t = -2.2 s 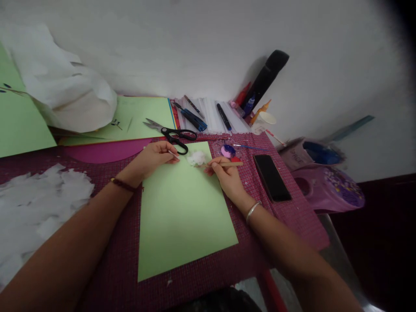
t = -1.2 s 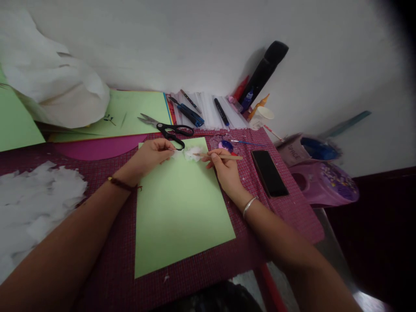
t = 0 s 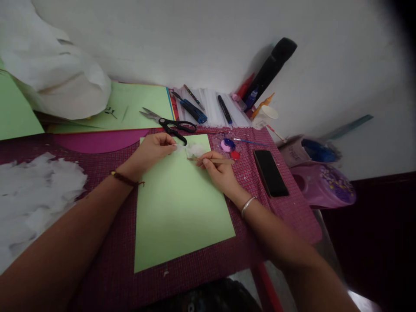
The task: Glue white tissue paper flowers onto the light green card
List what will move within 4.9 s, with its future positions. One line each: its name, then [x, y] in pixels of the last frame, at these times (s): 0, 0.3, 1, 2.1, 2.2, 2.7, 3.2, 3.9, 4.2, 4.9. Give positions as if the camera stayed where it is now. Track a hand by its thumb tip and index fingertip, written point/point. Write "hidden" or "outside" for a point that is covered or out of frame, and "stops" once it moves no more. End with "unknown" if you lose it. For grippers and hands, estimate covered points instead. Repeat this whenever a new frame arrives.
wooden stick: [215, 160] [215, 158] [213, 160] [225, 157] [221, 159] [209, 164] [222, 161] [217, 155] [225, 155] [242, 151]
white tissue paper piece: [179, 148] [180, 148] [180, 149] [195, 154] [195, 154] [190, 151] [194, 155] [195, 153] [194, 151] hidden
left hand: [179, 149]/[175, 148] [178, 149]/[175, 148] [177, 150]/[175, 149] [190, 152]/[190, 153] [189, 152]/[190, 153] [186, 145]/[187, 146] [190, 155]/[189, 151] [189, 147]/[186, 150] [184, 148]/[186, 146] [137, 104]/[126, 116]
right hand: [204, 159]/[202, 162] [207, 156]/[203, 158] [205, 159]/[201, 161] [216, 152]/[213, 155] [213, 155]/[209, 158] [206, 164]/[199, 165] [215, 158]/[211, 161] [208, 153]/[206, 155] [217, 152]/[214, 154] [232, 153]/[232, 151]

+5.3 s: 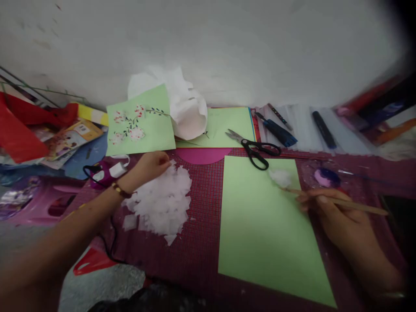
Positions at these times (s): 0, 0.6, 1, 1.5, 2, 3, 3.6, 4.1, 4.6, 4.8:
wooden stick: [332, 200] [338, 203] [354, 202] [334, 187] [331, 186] [332, 196] [317, 201] [346, 197] [332, 201] [330, 195]
white tissue paper piece: hidden [168, 160] [280, 171] [277, 173] [281, 178] [287, 179] [285, 176] hidden hidden hidden
left hand: [172, 164]/[168, 166] [172, 165]/[167, 163] [278, 173]/[273, 167] [276, 174]/[272, 171] [277, 182]/[274, 181] [284, 180]/[284, 181] [283, 170]/[278, 173] [296, 170]/[285, 176] [263, 161]/[257, 165] [265, 162]/[258, 166]
right hand: [317, 197]/[310, 194] [323, 199]/[315, 195] [337, 193]/[330, 196] [317, 181]/[312, 184] [318, 179]/[314, 182] [320, 187]/[316, 192] [309, 195]/[300, 197] [342, 189]/[337, 193] [321, 193]/[314, 197] [319, 190]/[311, 193]

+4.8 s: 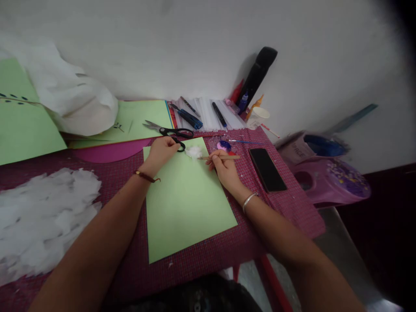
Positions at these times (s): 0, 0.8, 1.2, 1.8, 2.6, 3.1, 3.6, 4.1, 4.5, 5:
wooden stick: [219, 157] [217, 158] [224, 158] [225, 158] [216, 162] [221, 160] [218, 157] [225, 157] [215, 160] [205, 170]
white tissue paper piece: hidden hidden hidden hidden [66, 176] [147, 144] [186, 153] [193, 154] stops
left hand: [180, 145]/[176, 150] [195, 158]/[196, 152] [194, 154]/[196, 153] [192, 148]/[192, 152] [64, 177]/[63, 176] [145, 148]/[144, 140] [184, 155]/[183, 155] [191, 156]/[190, 156] [193, 155]/[191, 155] [189, 151]/[189, 154]
right hand: [212, 155]/[211, 159] [209, 156]/[206, 159] [218, 154]/[214, 157] [216, 155]/[215, 162] [208, 160]/[207, 167] [214, 155]/[213, 162] [209, 153]/[208, 157] [217, 152]/[215, 156] [207, 158]/[205, 162] [203, 168]/[197, 171]

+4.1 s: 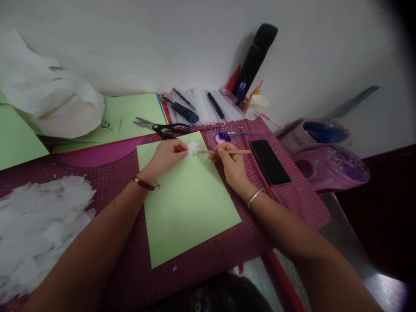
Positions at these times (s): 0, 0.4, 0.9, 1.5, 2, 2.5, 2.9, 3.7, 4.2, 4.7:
wooden stick: [225, 152] [215, 156] [205, 168] [222, 155] [220, 157] [219, 156] [218, 158] [218, 157] [196, 173] [199, 174]
white tissue paper piece: hidden hidden hidden hidden hidden hidden hidden [54, 175] [177, 183] [185, 178]
left hand: [188, 153]/[187, 152] [190, 151]/[188, 152] [186, 148]/[186, 151] [161, 135]/[171, 152] [72, 184]/[79, 177] [63, 178]/[65, 177] [72, 179]/[66, 186] [58, 169]/[51, 173] [178, 176]/[168, 182] [180, 191]/[175, 187]
right hand: [216, 147]/[214, 152] [205, 154]/[204, 159] [202, 166]/[195, 169] [214, 152]/[213, 156] [211, 155]/[209, 160] [210, 155]/[209, 160] [209, 155]/[208, 161] [209, 155]/[208, 161] [187, 184]/[193, 181] [189, 184]/[196, 181]

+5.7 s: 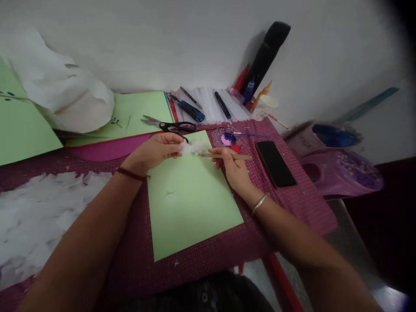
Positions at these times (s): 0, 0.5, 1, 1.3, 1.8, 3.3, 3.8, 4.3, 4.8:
wooden stick: [225, 156] [225, 153] [216, 159] [210, 164] [208, 166] [223, 154] [220, 150] [222, 154] [207, 162]
white tissue paper piece: [185, 149] [195, 149] [195, 151] [192, 149] [192, 150] hidden hidden hidden hidden
white tissue paper piece: [170, 198] [170, 198] [170, 198] [170, 198] [170, 198] [189, 149] [196, 150] [196, 150] [192, 149]
left hand: [183, 149]/[183, 144] [190, 152]/[190, 153] [192, 151]/[190, 151] [190, 145]/[187, 148] [189, 146]/[187, 149] [188, 149]/[186, 148] [191, 154]/[192, 156] [193, 153]/[193, 154] [187, 147]/[188, 145]
right hand: [223, 148]/[211, 152] [221, 147]/[214, 150] [208, 155]/[203, 158] [204, 163]/[197, 164] [203, 164]/[197, 165] [214, 148]/[210, 154] [212, 145]/[209, 150] [212, 148]/[210, 155] [203, 163]/[198, 166]

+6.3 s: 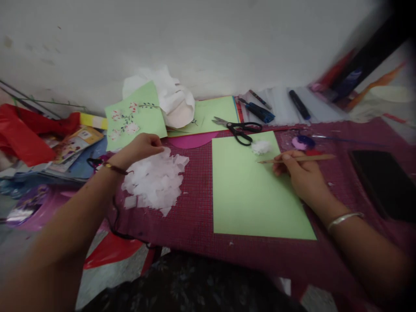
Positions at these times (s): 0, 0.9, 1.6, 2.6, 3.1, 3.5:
wooden stick: [296, 159] [283, 151] [285, 156] [306, 154] [294, 158] [295, 159]
white tissue paper piece: [166, 153] [245, 149] [255, 150] hidden hidden hidden
left hand: [164, 151]/[157, 151] [245, 146]/[246, 144] [252, 148]/[251, 147] [250, 136]/[247, 139] [173, 152]/[174, 152] [178, 158]/[178, 158]
right hand: [279, 154]/[275, 159] [274, 150]/[267, 151] [275, 152]/[270, 157] [296, 148]/[284, 154] [283, 152]/[276, 161] [282, 153]/[275, 161]

